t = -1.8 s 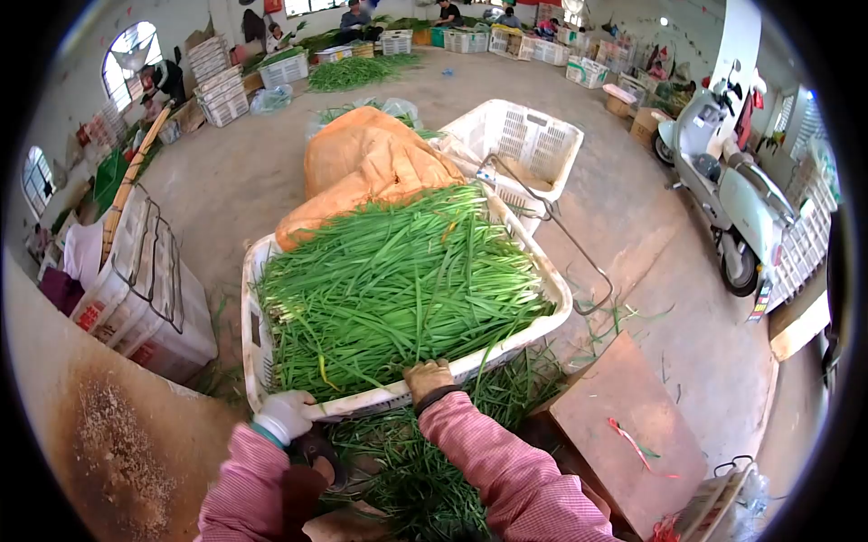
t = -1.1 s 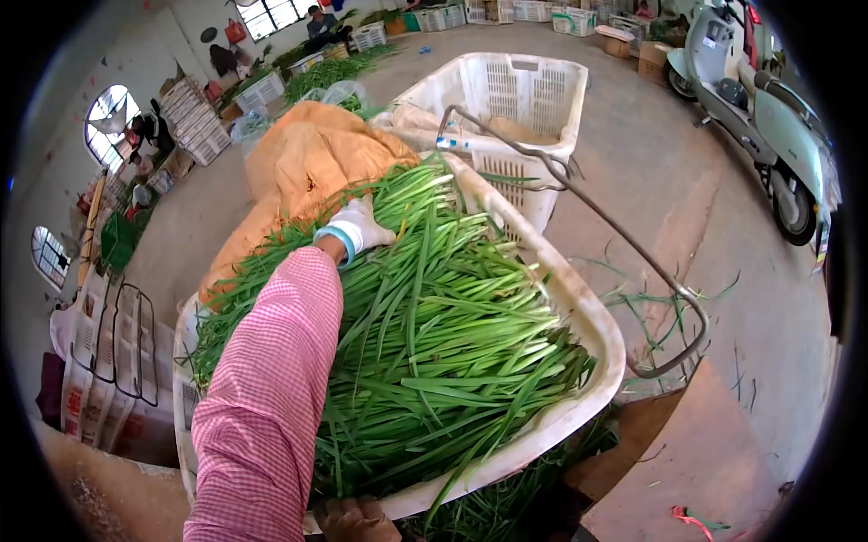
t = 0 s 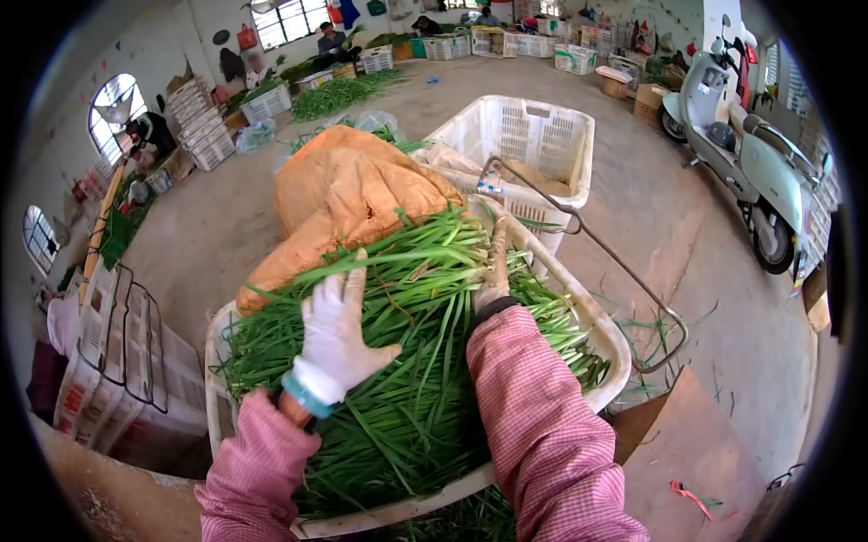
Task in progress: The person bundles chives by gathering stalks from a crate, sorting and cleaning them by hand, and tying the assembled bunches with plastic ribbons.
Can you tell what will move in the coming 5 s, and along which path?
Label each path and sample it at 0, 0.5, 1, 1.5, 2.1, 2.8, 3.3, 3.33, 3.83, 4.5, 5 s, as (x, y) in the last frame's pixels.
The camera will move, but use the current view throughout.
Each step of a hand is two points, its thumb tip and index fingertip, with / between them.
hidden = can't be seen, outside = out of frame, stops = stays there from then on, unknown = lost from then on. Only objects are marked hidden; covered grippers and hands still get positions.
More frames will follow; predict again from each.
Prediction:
bunch of green chives: (414, 264) (304, 335) (322, 330) (101, 416) hidden hidden hidden hidden hidden hidden hidden
left hand: (400, 352)/(360, 258) (367, 335)/(335, 282) (337, 350)/(312, 268) (121, 448)/(20, 256) unknown
right hand: (508, 220)/(461, 218) (326, 292)/(322, 265) (311, 368)/(330, 256) (97, 392)/(91, 284) unknown

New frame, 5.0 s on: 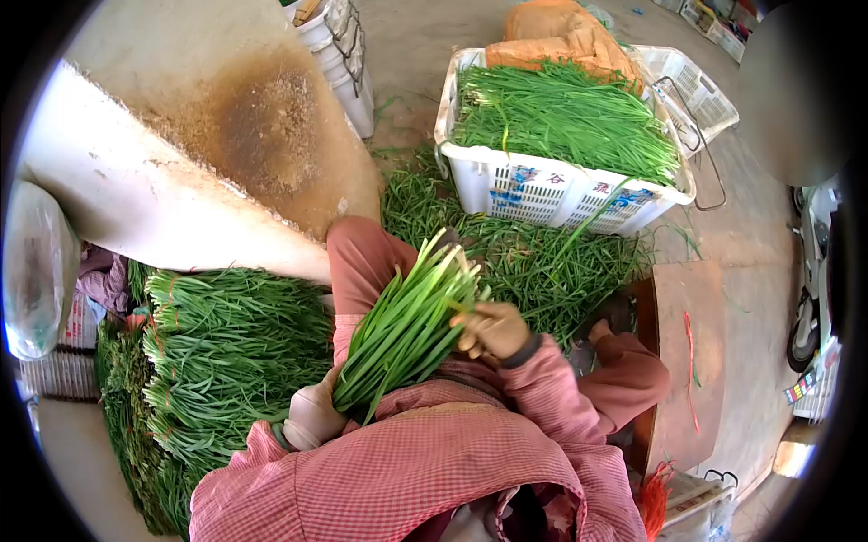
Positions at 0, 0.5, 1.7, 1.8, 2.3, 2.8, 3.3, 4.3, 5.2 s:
bunch of green chives: (400, 332) (395, 346) (364, 305) (371, 307) (368, 313) (368, 312) (371, 311) (392, 233) (454, 186)
left hand: (361, 405)/(342, 363) (314, 382)/(330, 346) (320, 384)/(321, 350) (331, 386)/(327, 353) (342, 390)/(328, 356) (341, 389)/(329, 356) (342, 393)/(332, 360) (313, 317)/(333, 268) (355, 189)/(390, 150)
right hand: (464, 313)/(457, 318) (588, 284)/(615, 252) (562, 231)/(561, 229) (512, 256)/(527, 237) (479, 302)/(465, 306) (509, 219)/(520, 213) (505, 246)/(498, 247) (571, 262)/(577, 263) (548, 287)/(554, 284)

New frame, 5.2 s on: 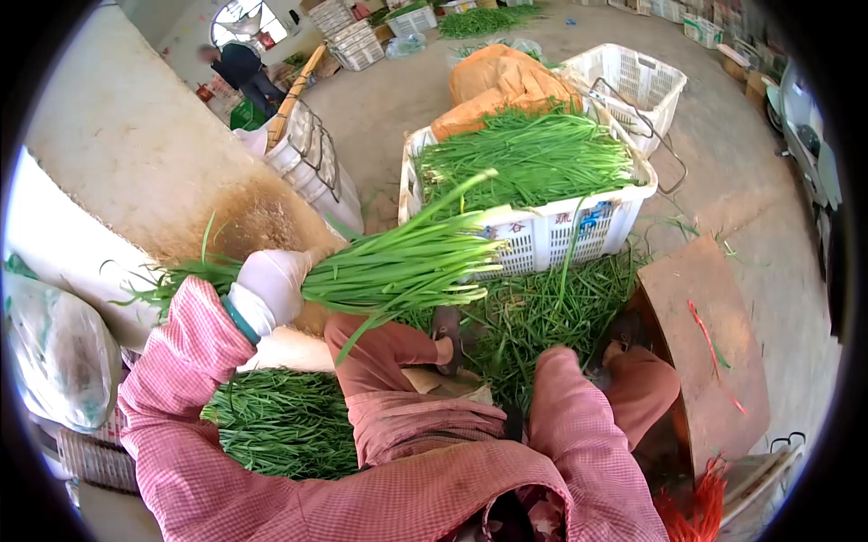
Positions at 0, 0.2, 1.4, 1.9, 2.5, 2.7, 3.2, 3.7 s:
bunch of green chives: (380, 271) (377, 285) (443, 376) (443, 360) (362, 278) (317, 280) (365, 223) (393, 380)
left hand: (305, 292)/(323, 257) (290, 318)/(317, 276) (407, 418)/(429, 394) (410, 397)/(429, 371) (401, 288)/(424, 270) (333, 275)/(346, 257) (402, 310)/(414, 260) (381, 453)/(393, 422)
right hand: (535, 329)/(543, 324) (442, 322)/(420, 324) (645, 209)/(633, 213) (455, 378)/(453, 350) (346, 291)/(356, 269) (306, 293)/(309, 250) (353, 222)/(355, 196) (438, 293)/(424, 302)

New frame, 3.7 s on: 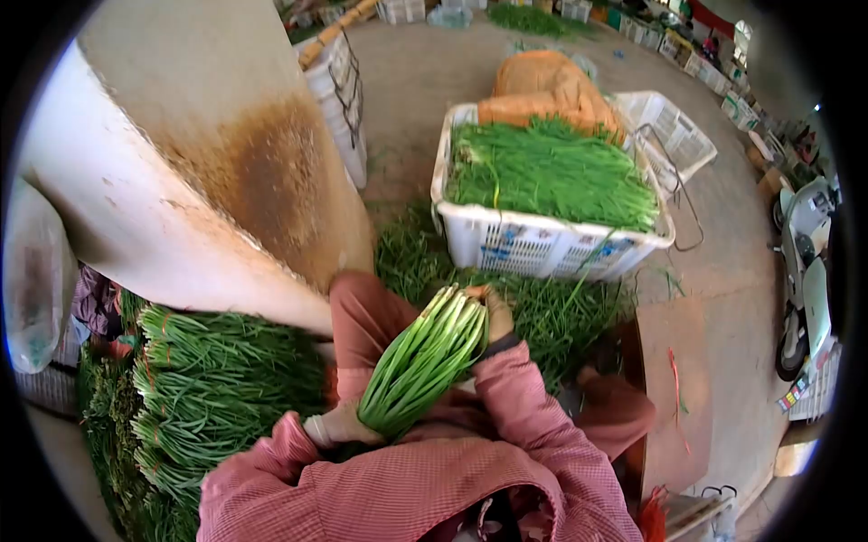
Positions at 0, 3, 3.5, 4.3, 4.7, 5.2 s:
bunch of green chives: (418, 366) (444, 349) (458, 348) (478, 347) (495, 337) (512, 321)
right hand: (484, 284)/(469, 290) (480, 334)/(474, 316) (569, 314)/(584, 305) (503, 297)/(466, 298) (567, 263)/(537, 261) (482, 336)/(484, 320)

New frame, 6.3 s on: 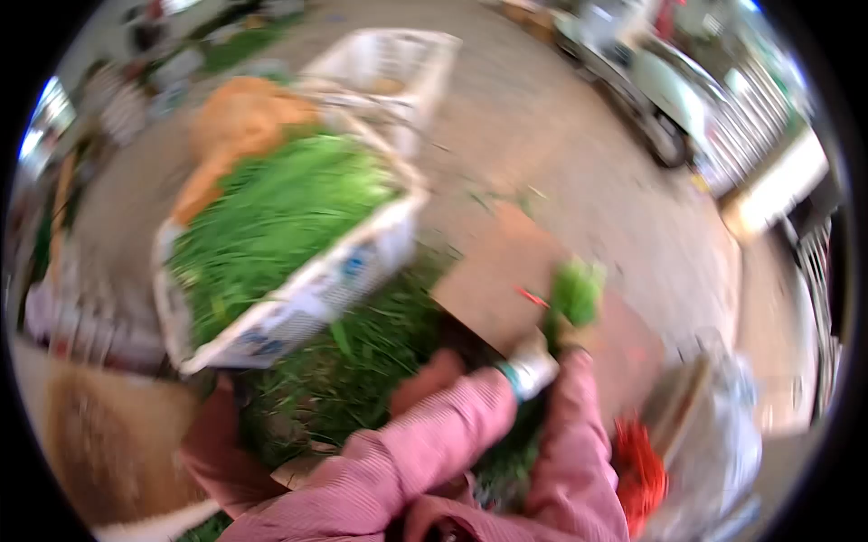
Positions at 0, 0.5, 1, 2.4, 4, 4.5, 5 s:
bunch of green chives: (567, 314) (583, 345) stops
bunch of green chives: hidden hidden (332, 152) (281, 149) (170, 125) (152, 427) (138, 414)
left hand: (549, 358)/(542, 333) (318, 244)/(317, 223) (323, 175)/(314, 144) (277, 177)/(277, 150) (122, 308)/(102, 281) (197, 440)/(162, 372) (132, 426)/(136, 395)
right hand: (562, 321)/(593, 316) (488, 240)/(506, 213) (361, 225)/(359, 213) (306, 113)/(294, 111) (185, 58)/(195, 39) (86, 387)/(86, 370) (158, 450)/(149, 377)

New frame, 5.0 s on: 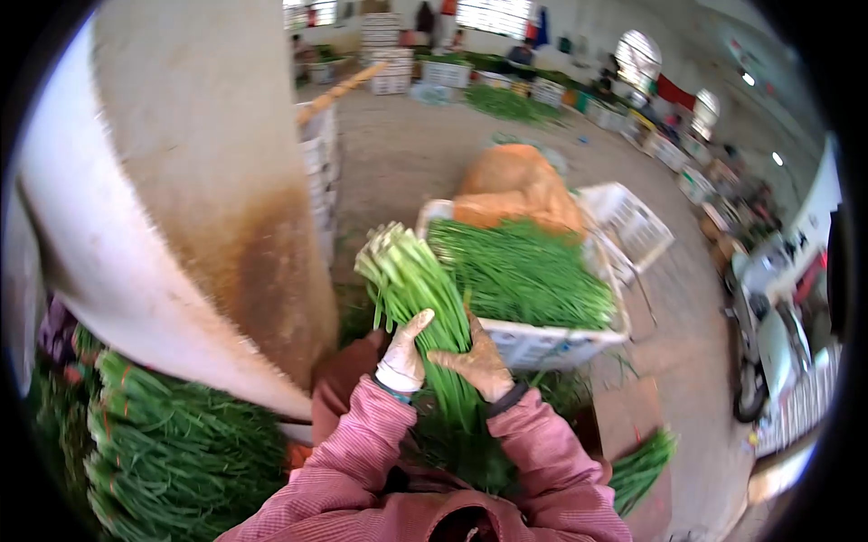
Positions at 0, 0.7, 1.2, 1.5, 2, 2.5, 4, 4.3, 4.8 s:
bunch of green chives: (427, 318) (426, 434) (418, 445) (411, 443) (400, 452) (385, 447) (384, 459) (392, 463) (401, 427)
left hand: (428, 324)/(433, 305) (364, 517)/(385, 505) (357, 523)/(382, 506) (355, 525)/(379, 504) (348, 532)/(373, 511) (349, 529)/(371, 506) (344, 519)/(336, 483) (345, 508)/(340, 481) (332, 446)/(350, 417)
right hand: (432, 359)/(459, 305) (542, 371)/(525, 375) (498, 414)/(506, 404) (492, 444)/(506, 404) (489, 437)/(475, 438) (500, 417)/(497, 416) (488, 422)/(488, 405) (427, 454)/(416, 449) (458, 418)/(453, 426)

